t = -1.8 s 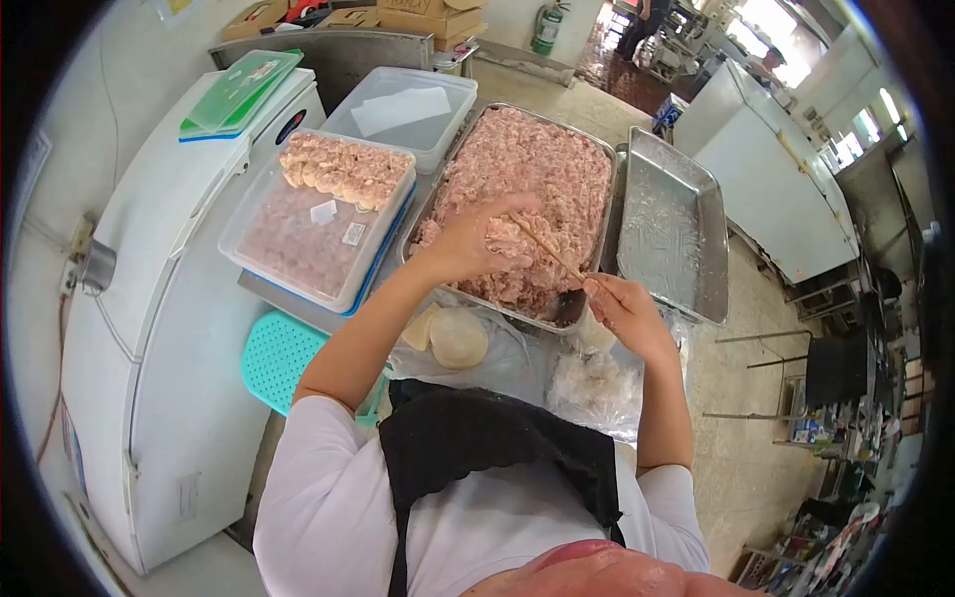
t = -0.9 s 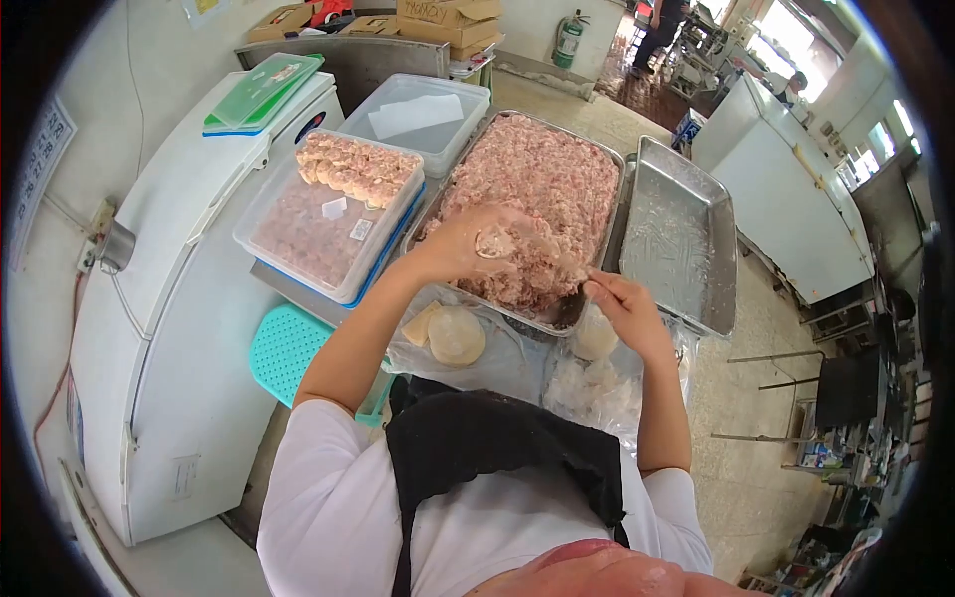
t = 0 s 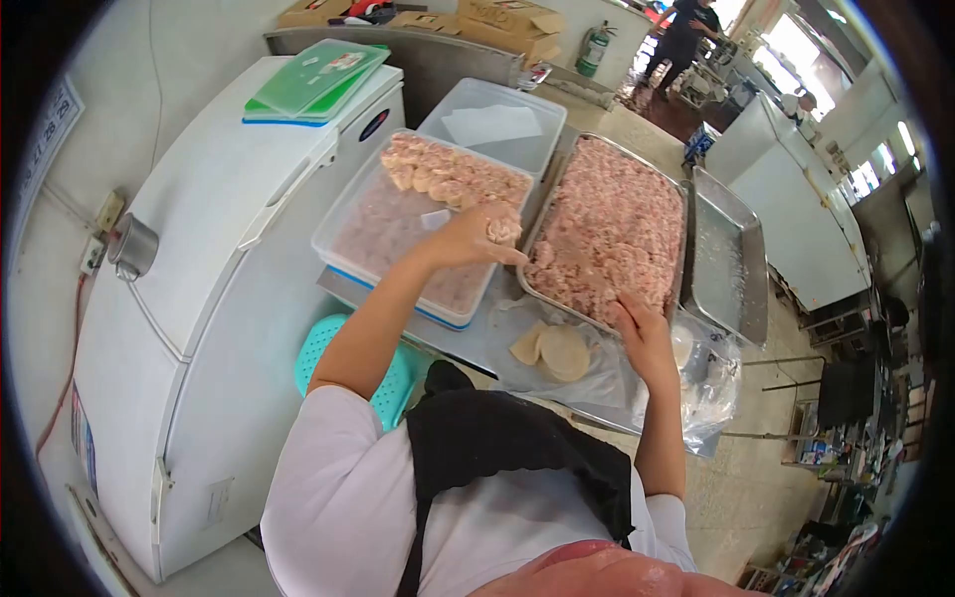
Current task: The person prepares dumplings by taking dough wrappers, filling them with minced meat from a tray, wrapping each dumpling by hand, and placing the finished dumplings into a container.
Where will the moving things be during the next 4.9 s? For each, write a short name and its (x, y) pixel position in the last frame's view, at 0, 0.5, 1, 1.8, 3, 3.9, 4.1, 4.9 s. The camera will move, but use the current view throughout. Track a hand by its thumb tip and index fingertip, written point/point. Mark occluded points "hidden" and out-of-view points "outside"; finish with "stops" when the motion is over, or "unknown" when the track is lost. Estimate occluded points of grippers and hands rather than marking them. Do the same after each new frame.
wooden spatula: (612, 290) (624, 312) (627, 318) (563, 290) (608, 280) (629, 284) (636, 278) (637, 271)
meat dumpling: (503, 230) (385, 169) stops
left hand: (513, 257)/(512, 223) (384, 182)/(380, 145) (373, 174)/(379, 149) (521, 307)/(543, 239) (584, 364)/(585, 335) (526, 344)/(534, 330) (525, 328)/(528, 316) (525, 343)/(533, 332)
right hand: (615, 308)/(616, 295) (612, 343)/(607, 334) (609, 344)/(606, 333) (579, 327)/(585, 313) (648, 312)/(637, 303) stops

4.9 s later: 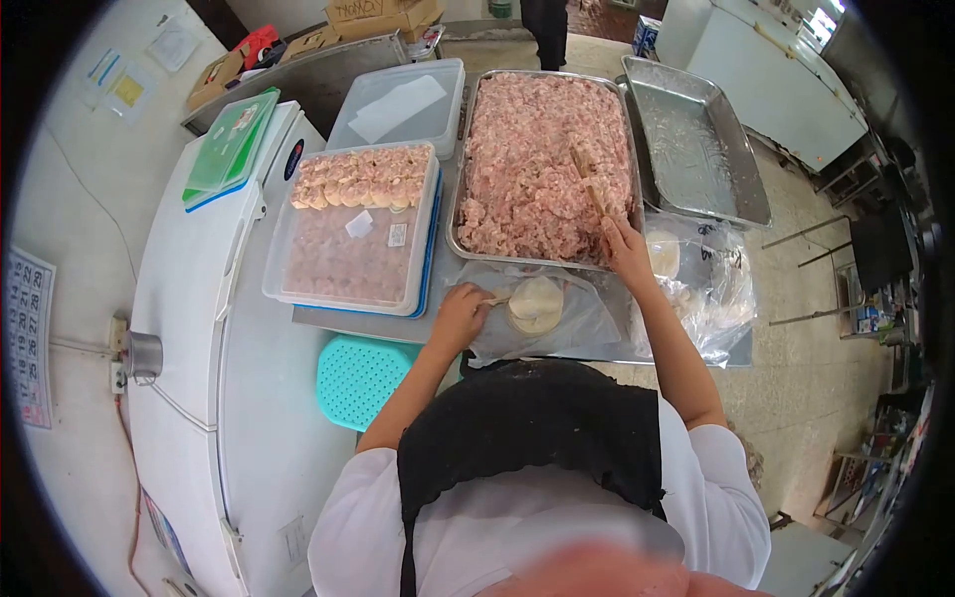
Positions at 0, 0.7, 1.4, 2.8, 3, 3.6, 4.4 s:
wooden spatula: (592, 188) (578, 195) (592, 209) (630, 243) stops
bunch of dough wrappers: (495, 301) (495, 288) (490, 297) (545, 233) (500, 276) (513, 297) (518, 302)
left hand: (484, 308)/(488, 294) (499, 299)/(493, 276) (545, 319)/(553, 301) (465, 203)/(554, 208) (459, 207)/(545, 209) (475, 264)/(486, 250) (534, 309)/(532, 301)
right hand: (604, 222)/(593, 223) (603, 224)/(587, 228) (601, 226)/(591, 230) (555, 243)/(534, 212) (520, 272)/(510, 248) (542, 285)/(543, 273) (558, 285)/(557, 278)

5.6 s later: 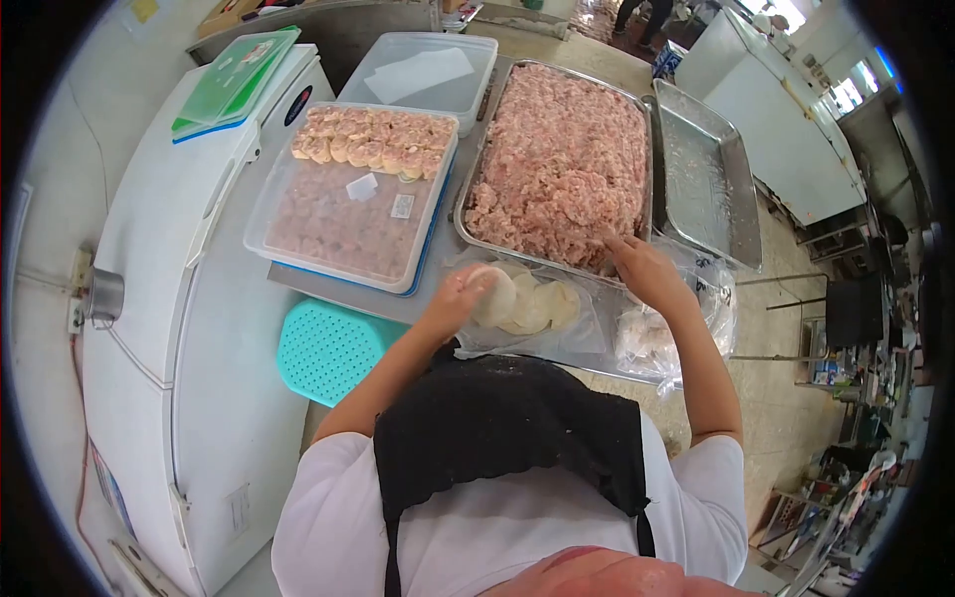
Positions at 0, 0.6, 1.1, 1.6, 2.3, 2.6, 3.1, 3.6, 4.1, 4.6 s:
wooden spatula: (603, 234) hidden hidden (573, 210) (571, 213) (610, 224) (588, 234) (616, 239) (592, 268) (537, 269)
meat dumpling: (492, 296) (477, 311) (470, 300) (526, 212) (528, 194) (548, 176) (568, 227) (559, 214) (593, 256) (522, 251)
left hand: (488, 280)/(497, 275) (469, 288)/(480, 286) (455, 278)/(470, 274) (496, 184)/(522, 179) (493, 144)/(540, 162) (570, 177)/(566, 146) (588, 253)/(588, 227) (580, 237)/(567, 206) (621, 287)/(620, 260) (551, 293)/(548, 264)
right hand: (615, 258)/(612, 249) (532, 245)/(549, 251) (531, 235)/(547, 241) (585, 226)/(577, 248) (612, 252)/(615, 239) (646, 239)/(635, 240) (642, 264)/(636, 250) (655, 263)/(652, 254) (671, 317)/(663, 297) (604, 322)/(604, 303)

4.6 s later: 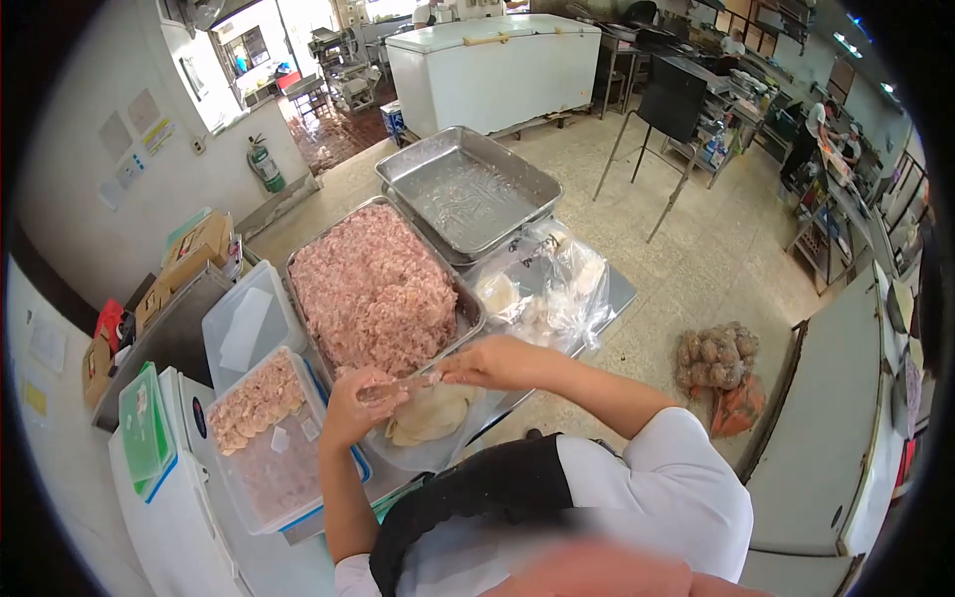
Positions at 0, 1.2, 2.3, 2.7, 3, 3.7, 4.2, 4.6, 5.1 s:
wooden spatula: (413, 384) (363, 415) (436, 357) (472, 358) (496, 352) (483, 351) (387, 384) (423, 344) (417, 322)
meat dumpling: (372, 394) (313, 432) (226, 481) (276, 438) (305, 411) stops
left hand: (406, 401)/(390, 386) (344, 439)/(327, 426) (236, 482)/(202, 465) (283, 445)/(251, 417) (314, 415)/(286, 388) (282, 417)/(261, 381) (304, 420)/(283, 388) (343, 428)/(330, 408) (443, 406)/(427, 393)
right hand: (453, 380)/(447, 367) (407, 426)/(399, 402) (446, 382)/(431, 383) (481, 381)/(466, 379) (503, 376)/(486, 376) (491, 376)/(475, 376) (412, 392)/(419, 386) (434, 343)/(450, 335) (433, 311)/(448, 303)

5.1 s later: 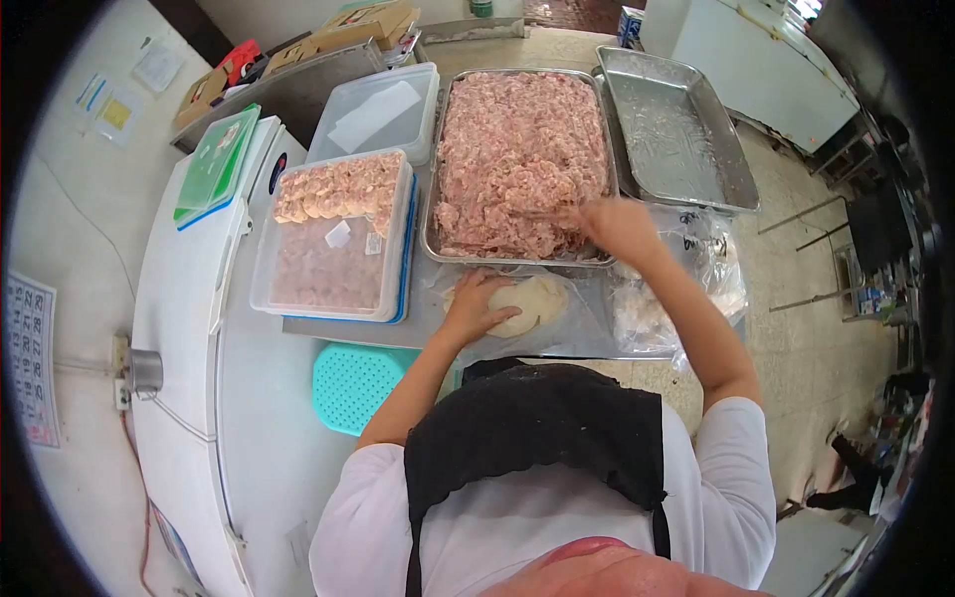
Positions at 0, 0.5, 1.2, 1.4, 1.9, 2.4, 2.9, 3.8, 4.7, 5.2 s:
wooden spatula: (552, 216) (578, 215) (555, 252) (540, 249) (501, 244) (525, 202) (530, 202) (581, 208) (571, 227) (512, 243)
meat dumpling: hidden hidden (512, 298) (499, 299) (461, 278) (477, 174) (482, 188) (523, 202) (514, 207) (396, 227)
left hand: (515, 310)/(510, 287) (544, 318)/(546, 295) (510, 306)/(512, 293) (494, 306)/(504, 281) (444, 267)/(461, 261) (419, 157)/(464, 150) (432, 161)/(478, 157) (554, 222)/(534, 192) (538, 231)/(513, 190) (414, 262)/(405, 226)
right hand: (576, 218)/(594, 221) (599, 217)/(615, 218) (569, 256)/(583, 260) (522, 241)/(543, 244) (516, 239)/(522, 247) (544, 222)/(547, 218) (568, 233)/(569, 216) (622, 217)/(615, 202) (614, 240)/(608, 219) (528, 258)/(530, 237)

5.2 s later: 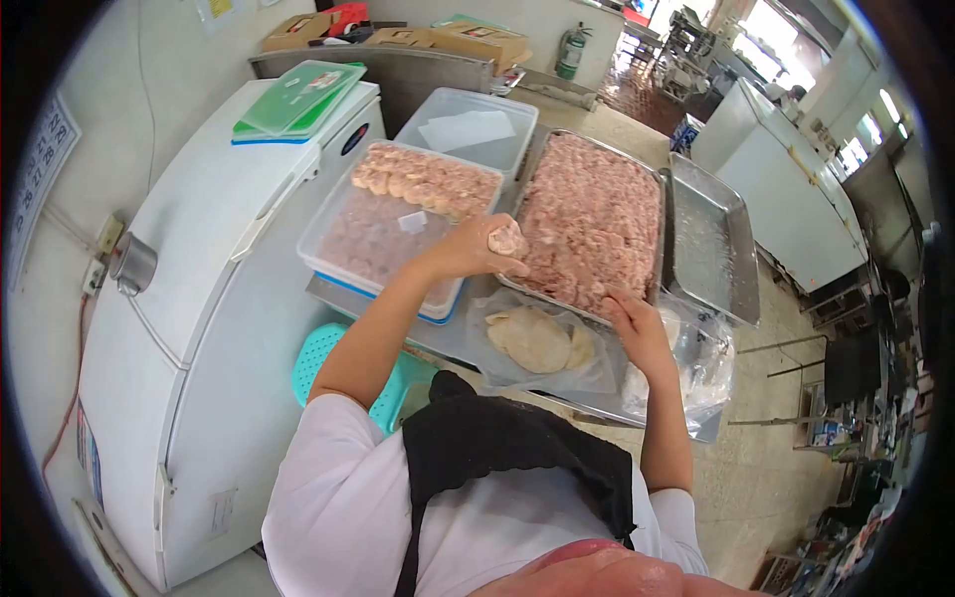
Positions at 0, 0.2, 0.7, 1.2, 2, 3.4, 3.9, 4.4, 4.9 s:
wooden spatula: (597, 290) (605, 301) (600, 318) (605, 281) (594, 303) (597, 267) (609, 259) (642, 275) (632, 270)
meat dumpling: (504, 239) (421, 222) (450, 229) stops
meat dumpling: hidden hidden hidden hidden hidden (552, 238) (579, 241) (615, 258) (579, 249)
left hand: (517, 274)/(514, 241) (425, 244)/(422, 213) (454, 236)/(452, 198) (456, 215)/(443, 169) (561, 351)/(557, 342) (520, 205)/(559, 214) (557, 196)/(588, 207) (633, 290)/(632, 245) (591, 269)/(583, 229)
right hand: (609, 305)/(610, 290) (611, 320)/(606, 311) (601, 346)/(592, 338) (616, 316)/(605, 317) (603, 304)/(608, 315) (623, 294)/(624, 283) (637, 289)/(639, 275) (670, 297)/(656, 296) (656, 284)/(651, 269)

